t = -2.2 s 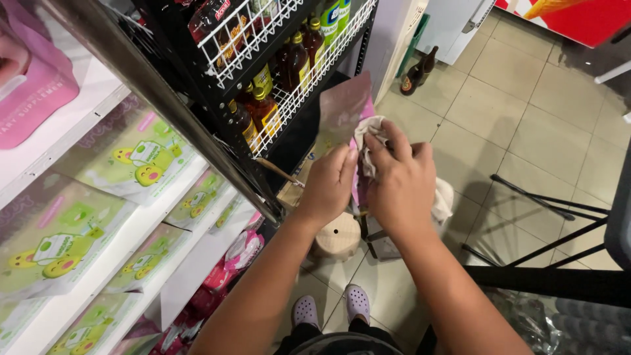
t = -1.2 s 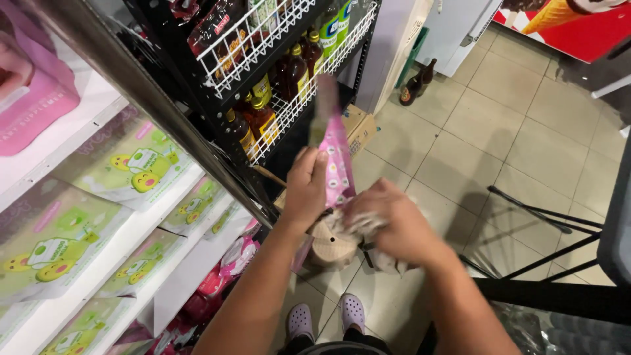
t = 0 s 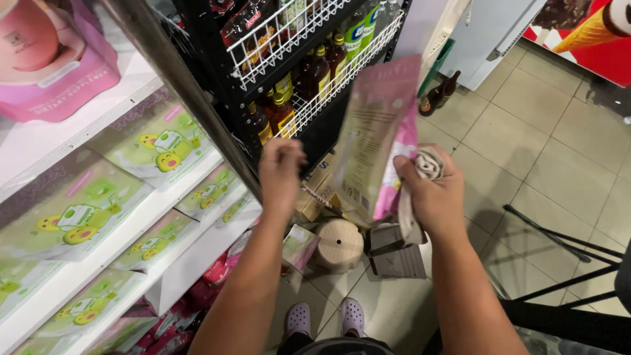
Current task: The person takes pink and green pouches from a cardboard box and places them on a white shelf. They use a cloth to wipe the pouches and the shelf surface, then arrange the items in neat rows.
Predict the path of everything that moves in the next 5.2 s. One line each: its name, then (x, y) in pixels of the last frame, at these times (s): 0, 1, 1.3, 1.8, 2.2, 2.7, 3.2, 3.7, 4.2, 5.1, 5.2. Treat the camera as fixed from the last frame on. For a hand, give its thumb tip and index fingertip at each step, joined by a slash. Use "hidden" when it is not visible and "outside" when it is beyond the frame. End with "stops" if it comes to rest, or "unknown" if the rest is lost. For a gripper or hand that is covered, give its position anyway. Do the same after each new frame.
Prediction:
pink and green avocado pouch: (378, 140) (321, 126) (329, 136) (320, 122) (326, 146) (314, 137) (331, 148) (298, 144) (302, 145) (247, 138) (237, 138)
beige cloth: (422, 182) (364, 185) (388, 214) (349, 174) (376, 163) (351, 201) (366, 162) (378, 167) (372, 174) (328, 161) (317, 161)
left hand: (292, 145)/(293, 148) (334, 150)/(331, 157) (329, 152)/(323, 160) (324, 152)/(325, 150) (316, 153)/(314, 158) (315, 150)/(309, 159) (327, 161)/(322, 161) (272, 151)/(285, 150) (255, 167)/(265, 173) (200, 190)/(191, 197) (194, 192)/(184, 202)
right hand: (398, 159)/(402, 157) (369, 203)/(356, 183) (397, 225)/(380, 208) (351, 201)/(340, 170) (372, 183)/(354, 155) (361, 218)/(344, 189) (346, 149)/(355, 140) (383, 117)/(375, 128) (355, 143)/(352, 132) (312, 125)/(311, 123) (302, 127)/(302, 125)

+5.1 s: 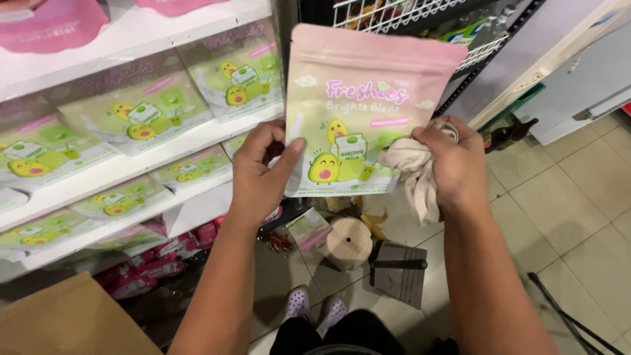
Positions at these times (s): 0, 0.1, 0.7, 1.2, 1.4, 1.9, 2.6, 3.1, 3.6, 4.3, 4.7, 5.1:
pink and green avocado pouch: (360, 116) (351, 113) (306, 144) (275, 164) (270, 170) (271, 168) (283, 148) (292, 149) (296, 147) (292, 146) (292, 147) (286, 148)
beige cloth: (418, 170) (408, 165) (376, 176) (316, 192) (300, 197) (280, 206) (277, 200) (277, 200) (274, 200) (271, 200) (270, 200) (276, 206)
left hand: (299, 143)/(287, 146) (291, 143)/(277, 148) (274, 171)/(271, 171) (248, 188)/(246, 189) (246, 197)/(243, 197) (244, 200)/(242, 199) (260, 185)/(254, 179) (264, 187)/(254, 177) (262, 189)/(258, 175) (261, 187)/(251, 174) (260, 187)/(251, 173) (262, 192)/(249, 177)
right hand: (420, 131)/(419, 129) (410, 129)/(410, 126) (368, 146)/(370, 146) (313, 169)/(319, 169) (299, 181)/(307, 179) (279, 194)/(294, 180) (271, 188)/(291, 171) (271, 187)/(295, 169) (265, 191)/(296, 170) (264, 189)/(294, 167) (265, 189)/(293, 168) (268, 196)/(292, 171)

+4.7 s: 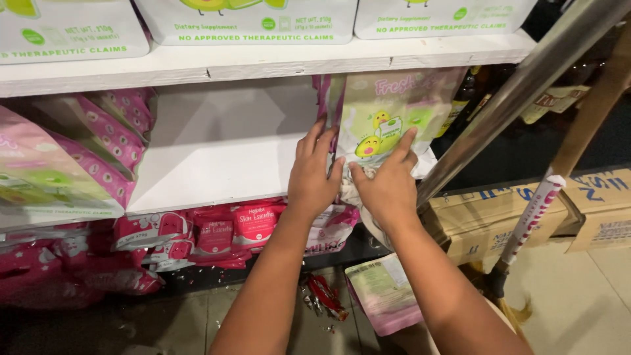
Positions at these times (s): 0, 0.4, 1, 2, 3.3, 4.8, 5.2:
pink and green avocado pouch: (396, 118) (385, 118) (326, 141) stops
pink and green avocado pouch: (384, 294) (384, 294) (384, 294) (401, 305) (453, 254) hidden hidden
beige cloth: (357, 192) (368, 205) (426, 235) (463, 315) (508, 244) hidden hidden
left hand: (341, 160)/(333, 128) (347, 169)/(330, 128) (378, 220)/(387, 188) (380, 282)/(389, 234) (438, 243)/(432, 236) unknown
right hand: (351, 167)/(421, 130) (357, 181)/(420, 133) (401, 210)/(409, 197) (414, 341)/(398, 307) (498, 248)/(497, 238) unknown

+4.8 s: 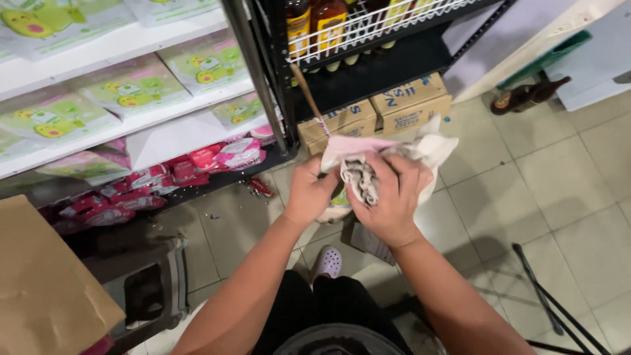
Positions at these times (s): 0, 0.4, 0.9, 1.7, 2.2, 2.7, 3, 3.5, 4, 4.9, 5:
pink and green avocado pouch: (353, 168) (353, 133) (321, 107) (370, 129) (367, 139) (314, 144) (308, 157) (280, 179) (267, 171) (264, 135) (284, 131)
beige cloth: (380, 173) (379, 143) (373, 124) (405, 161) (419, 165) (389, 161) (287, 163) (407, 193) (374, 167) (316, 145) (286, 142)
left hand: (340, 168)/(340, 164) (333, 134)/(338, 126) (303, 94)/(308, 92) (334, 115)/(323, 106) (327, 151)/(318, 143) (276, 145)/(284, 133) (267, 157)/(275, 153) (255, 164)/(266, 155) (243, 159)/(253, 159) (255, 129)/(261, 137) (261, 135)/(266, 134)
right hand: (350, 182)/(371, 155) (347, 171)/(381, 118) (352, 136)/(408, 109) (399, 154)/(441, 146) (415, 156)/(449, 150) (385, 160)/(430, 159) (240, 193)/(243, 160) (409, 207)/(443, 196) (359, 173)/(382, 151) (314, 181)/(335, 152) (279, 185)/(269, 145)

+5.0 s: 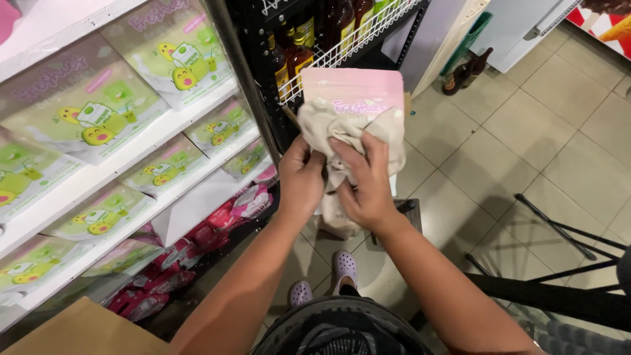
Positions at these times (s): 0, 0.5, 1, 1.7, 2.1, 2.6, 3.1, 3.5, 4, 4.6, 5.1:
pink and green avocado pouch: (353, 123) (362, 119) (356, 122) (380, 126) (355, 111) (363, 119) (355, 119) (350, 109) (354, 131) (323, 119) (311, 106)
beige cloth: (345, 138) (367, 125) (389, 111) (443, 140) (469, 90) (421, 104) (398, 119) (362, 119) (385, 144) (347, 118) (376, 165)
left hand: (323, 139)/(325, 139) (342, 148)/(336, 148) (368, 181)/(358, 158) (320, 131)/(329, 141) (311, 123)/(322, 144) (331, 132)/(339, 149) (328, 130)/(330, 139) (337, 150)/(331, 154) (338, 150)/(317, 136) (323, 139)/(323, 145) (306, 126)/(305, 138)
right hand: (345, 178)/(336, 142) (366, 131)/(383, 104) (378, 124)/(387, 102) (438, 114)/(423, 90) (461, 85)/(486, 75) (403, 122)/(417, 88) (391, 141)/(403, 111) (337, 124)/(378, 99) (368, 119)/(378, 90) (360, 162)/(345, 124) (361, 187)/(341, 175)

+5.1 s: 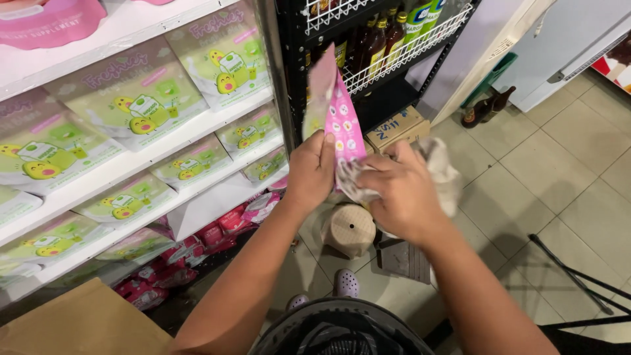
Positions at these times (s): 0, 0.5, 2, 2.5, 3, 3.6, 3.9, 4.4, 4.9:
pink and green avocado pouch: (335, 118) (331, 115) (375, 144) (327, 138) (286, 116) (290, 119) (299, 135) (302, 114) (295, 124)
beige cloth: (394, 177) (370, 148) (378, 232) (408, 139) (405, 158) (361, 168) (379, 167) (352, 173) (370, 148)
left hand: (329, 136)/(327, 147) (331, 135)/(330, 141) (318, 125)/(332, 128) (319, 132)/(317, 146) (262, 105)/(279, 114) (281, 116)/(295, 123) (267, 115)/(282, 109) (266, 101)/(280, 94) (289, 120)/(299, 127)
right hand: (378, 198)/(360, 184) (370, 182)/(348, 162) (389, 153)/(379, 147) (418, 139)/(416, 114) (375, 191)/(359, 190) (365, 177)/(354, 167) (372, 158)/(378, 138) (344, 186)/(347, 171) (368, 125)/(381, 105)

